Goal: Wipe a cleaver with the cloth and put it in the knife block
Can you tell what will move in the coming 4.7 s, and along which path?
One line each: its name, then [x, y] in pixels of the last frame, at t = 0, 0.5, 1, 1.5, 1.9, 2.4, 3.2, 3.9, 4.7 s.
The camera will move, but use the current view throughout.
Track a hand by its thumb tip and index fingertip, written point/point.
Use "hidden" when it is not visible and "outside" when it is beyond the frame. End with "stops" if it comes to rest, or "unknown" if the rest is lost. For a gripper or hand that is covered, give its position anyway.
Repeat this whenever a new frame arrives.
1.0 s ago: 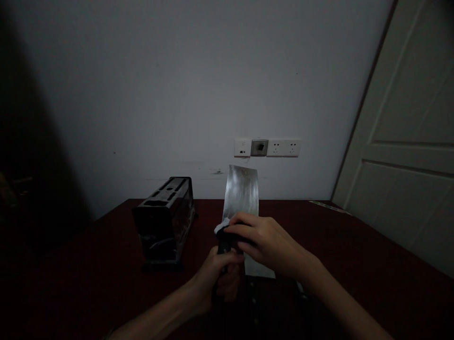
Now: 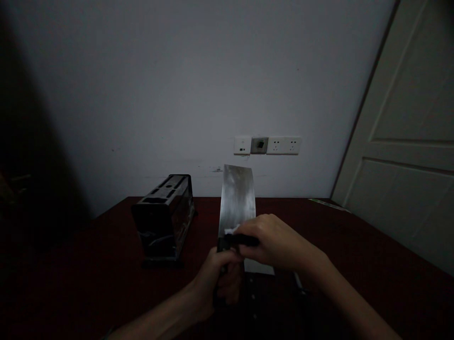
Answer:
steel cleaver with black handle: [236, 211] [246, 208] [245, 208] [244, 207] [245, 209] [247, 207] [237, 209] [227, 212] [238, 208]
black-backed white wiping cloth pad: [242, 238] [239, 243] [239, 246] [238, 247] [244, 249] [246, 248] [267, 224] [257, 235] [252, 236]
left hand: [240, 257]/[229, 274] [248, 270]/[235, 285] [246, 269]/[232, 286] [245, 269]/[232, 285] [248, 271]/[234, 289] [249, 273]/[234, 289] [231, 239]/[241, 256] [241, 243]/[242, 251] [246, 249]/[245, 258]
right hand: [241, 247]/[237, 246] [235, 250]/[227, 245] [237, 256]/[226, 249] [236, 258]/[224, 249] [242, 259]/[234, 256] [243, 259]/[234, 258] [262, 232]/[245, 218] [251, 244]/[234, 233] [244, 248]/[231, 238]

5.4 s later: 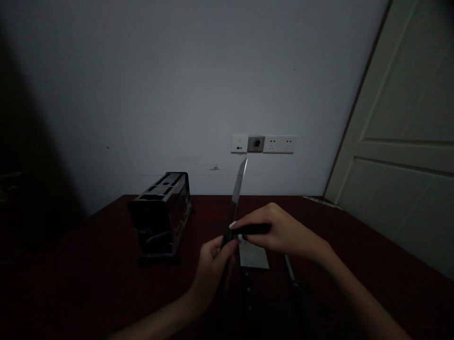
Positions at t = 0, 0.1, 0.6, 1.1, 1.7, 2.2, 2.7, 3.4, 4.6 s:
steel cleaver with black handle: [236, 203] [236, 205] [234, 210] [233, 207] [231, 210] [231, 209] [230, 210] [235, 214] [221, 207]
black-backed white wiping cloth pad: [250, 229] [252, 228] [256, 219] [251, 232] [249, 236] [249, 235] [246, 235] [258, 233] [250, 222]
left hand: [237, 239]/[236, 255] [231, 237]/[237, 254] [241, 244]/[240, 250] [243, 249]/[237, 250] [243, 251]/[236, 252] [243, 254]/[237, 254] [242, 253]/[236, 253] [245, 255]/[239, 253] [239, 240]/[229, 244]
right hand: [244, 238]/[229, 230] [245, 236]/[230, 228] [253, 227]/[240, 220] [247, 239]/[238, 234] [246, 245]/[243, 244] [245, 246]/[238, 247] [242, 245]/[233, 245] [258, 244]/[248, 246] [246, 228]/[234, 220]

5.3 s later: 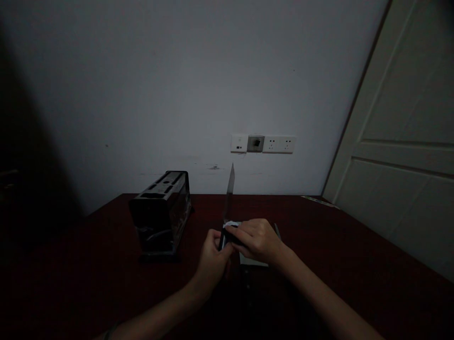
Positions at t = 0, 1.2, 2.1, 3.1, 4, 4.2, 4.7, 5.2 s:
steel cleaver with black handle: [228, 206] [232, 205] [233, 206] [235, 210] [221, 157] [207, 151] [172, 143] [156, 129]
black-backed white wiping cloth pad: [236, 232] [235, 233] [259, 218] [276, 211] [191, 294] [181, 325] [174, 337] [177, 320]
left hand: [236, 241]/[225, 240] [233, 239]/[223, 237] [224, 228]/[228, 237] [231, 229]/[222, 235] [196, 165]/[190, 161] [182, 148]/[175, 150] [136, 118]/[145, 125] [143, 69]/[140, 68]
right hand: [232, 242]/[226, 230] [232, 240]/[224, 227] [251, 211]/[245, 207] [271, 196]/[270, 201] [198, 303]/[195, 290] [189, 337]/[190, 322] outside/[186, 333] [175, 334]/[186, 322]

